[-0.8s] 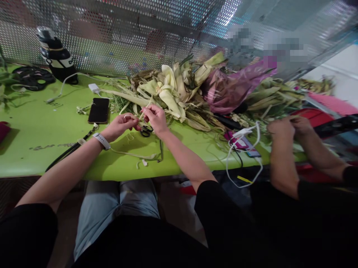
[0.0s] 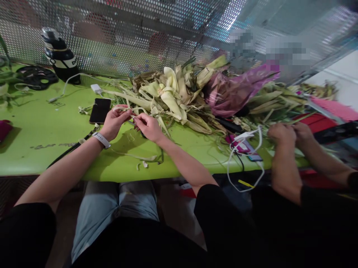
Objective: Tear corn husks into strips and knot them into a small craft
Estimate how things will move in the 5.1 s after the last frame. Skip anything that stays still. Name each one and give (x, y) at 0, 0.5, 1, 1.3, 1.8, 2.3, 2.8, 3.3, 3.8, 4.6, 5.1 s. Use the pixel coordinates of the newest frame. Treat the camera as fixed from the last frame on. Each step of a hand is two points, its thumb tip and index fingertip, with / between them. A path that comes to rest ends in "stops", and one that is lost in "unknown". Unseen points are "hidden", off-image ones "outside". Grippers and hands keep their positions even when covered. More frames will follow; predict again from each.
left hand: (133, 113)/(129, 109) (133, 114)/(130, 109) (134, 119)/(129, 113) (133, 117)/(128, 111) (134, 121)/(133, 115) (134, 119)/(134, 116) (135, 119)/(135, 118) (133, 116)/(131, 111) (134, 119)/(136, 118) (137, 120)/(136, 116) (137, 121)/(136, 116)
right hand: (132, 119)/(135, 124) (135, 117)/(136, 121) (136, 118)/(136, 120) (136, 118)/(137, 121) (134, 120)/(137, 123) (135, 118)/(139, 121) (135, 116)/(140, 120) (134, 118)/(135, 120) stops

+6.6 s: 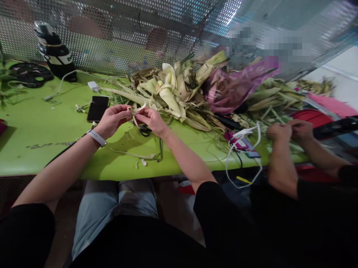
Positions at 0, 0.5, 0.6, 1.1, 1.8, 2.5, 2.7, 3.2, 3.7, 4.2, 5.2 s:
left hand: (133, 112)/(131, 109) (130, 111)/(127, 108) (129, 110)/(125, 107) (136, 117)/(133, 113) (133, 114)/(130, 111) (135, 120)/(127, 111) (135, 121)/(127, 113) (136, 122)/(126, 113) (137, 119)/(126, 112) stops
right hand: (134, 115)/(136, 115) (137, 112)/(136, 108) (136, 115)/(134, 109) (136, 114)/(137, 114) (139, 112)/(136, 110) (134, 118)/(136, 118) (134, 118)/(136, 118) (132, 116)/(138, 111) stops

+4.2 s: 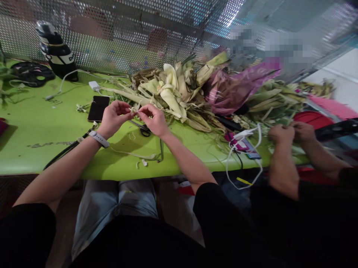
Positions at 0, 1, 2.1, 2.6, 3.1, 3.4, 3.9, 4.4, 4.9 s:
pale knotted corn husk strip: (135, 111) (135, 112) (137, 115) (136, 115) (138, 118) (139, 115) (138, 117) (135, 115) (137, 118)
left hand: (137, 116)/(129, 109) (137, 117)/(130, 111) (136, 117)/(137, 113) (135, 115)/(135, 112) (136, 117)/(137, 115) (138, 117)/(137, 116) (140, 122)/(135, 126) (139, 116)/(135, 118) (140, 123)/(137, 125)

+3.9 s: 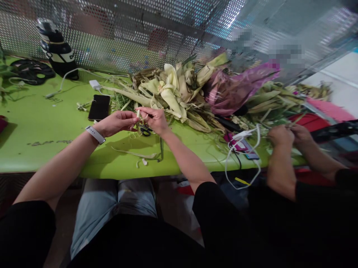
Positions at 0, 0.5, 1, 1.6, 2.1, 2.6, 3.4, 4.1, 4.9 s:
pale knotted corn husk strip: (139, 116) (136, 114) (138, 117) (132, 108) (133, 109) (133, 110) (131, 106) (134, 110) (138, 117)
left hand: (141, 121)/(135, 125) (139, 115)/(135, 117) (141, 122)/(137, 124) (135, 107)/(135, 108) (136, 110)/(137, 109) (137, 110)/(138, 108) (134, 107)/(134, 106) (135, 109)/(133, 108) (142, 124)/(141, 125)
right hand: (140, 113)/(135, 110) (139, 109)/(139, 113) (141, 109)/(141, 112) (131, 117)/(131, 120) (133, 116)/(133, 118) (134, 116)/(136, 120) (137, 113)/(136, 122) (135, 115)/(138, 124) (137, 112)/(136, 115)

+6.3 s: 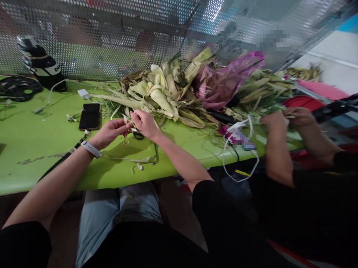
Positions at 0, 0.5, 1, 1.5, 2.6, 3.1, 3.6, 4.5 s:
pale knotted corn husk strip: (129, 123) (123, 118) (122, 118) (123, 119) (126, 123) (127, 123) (126, 124) (129, 128)
left hand: (132, 126)/(130, 132) (124, 117)/(126, 115) (124, 118)/(125, 115) (123, 116)/(122, 114) (132, 126)/(128, 129) (132, 128)/(127, 132) (137, 136)/(132, 135) (135, 134)/(131, 139)
right hand: (127, 112)/(138, 121) (122, 123)/(126, 129) (121, 124)/(125, 128) (124, 119)/(129, 128) (127, 114)/(135, 126) (126, 117)/(134, 125) (125, 121)/(131, 126) (122, 126)/(129, 127)

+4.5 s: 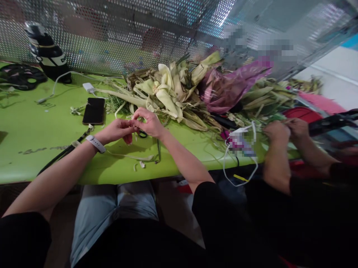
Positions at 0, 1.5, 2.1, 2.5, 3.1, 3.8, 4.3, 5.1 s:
pale knotted corn husk strip: (134, 124) (128, 113) (127, 114) (132, 119) (133, 113) (133, 117) (137, 114) (130, 121)
left hand: (140, 131)/(136, 136) (129, 111)/(132, 110) (128, 112)/(127, 110) (134, 121)/(136, 118) (131, 113)/(134, 115) (132, 117)/(134, 119) (133, 118)/(132, 117) (132, 118)/(129, 115)
right hand: (128, 122)/(134, 124) (131, 115)/(134, 124) (126, 125)/(127, 130) (135, 108)/(130, 118) (133, 113)/(132, 112) (136, 110)/(136, 111) (146, 104)/(144, 106) (129, 121)/(133, 124)

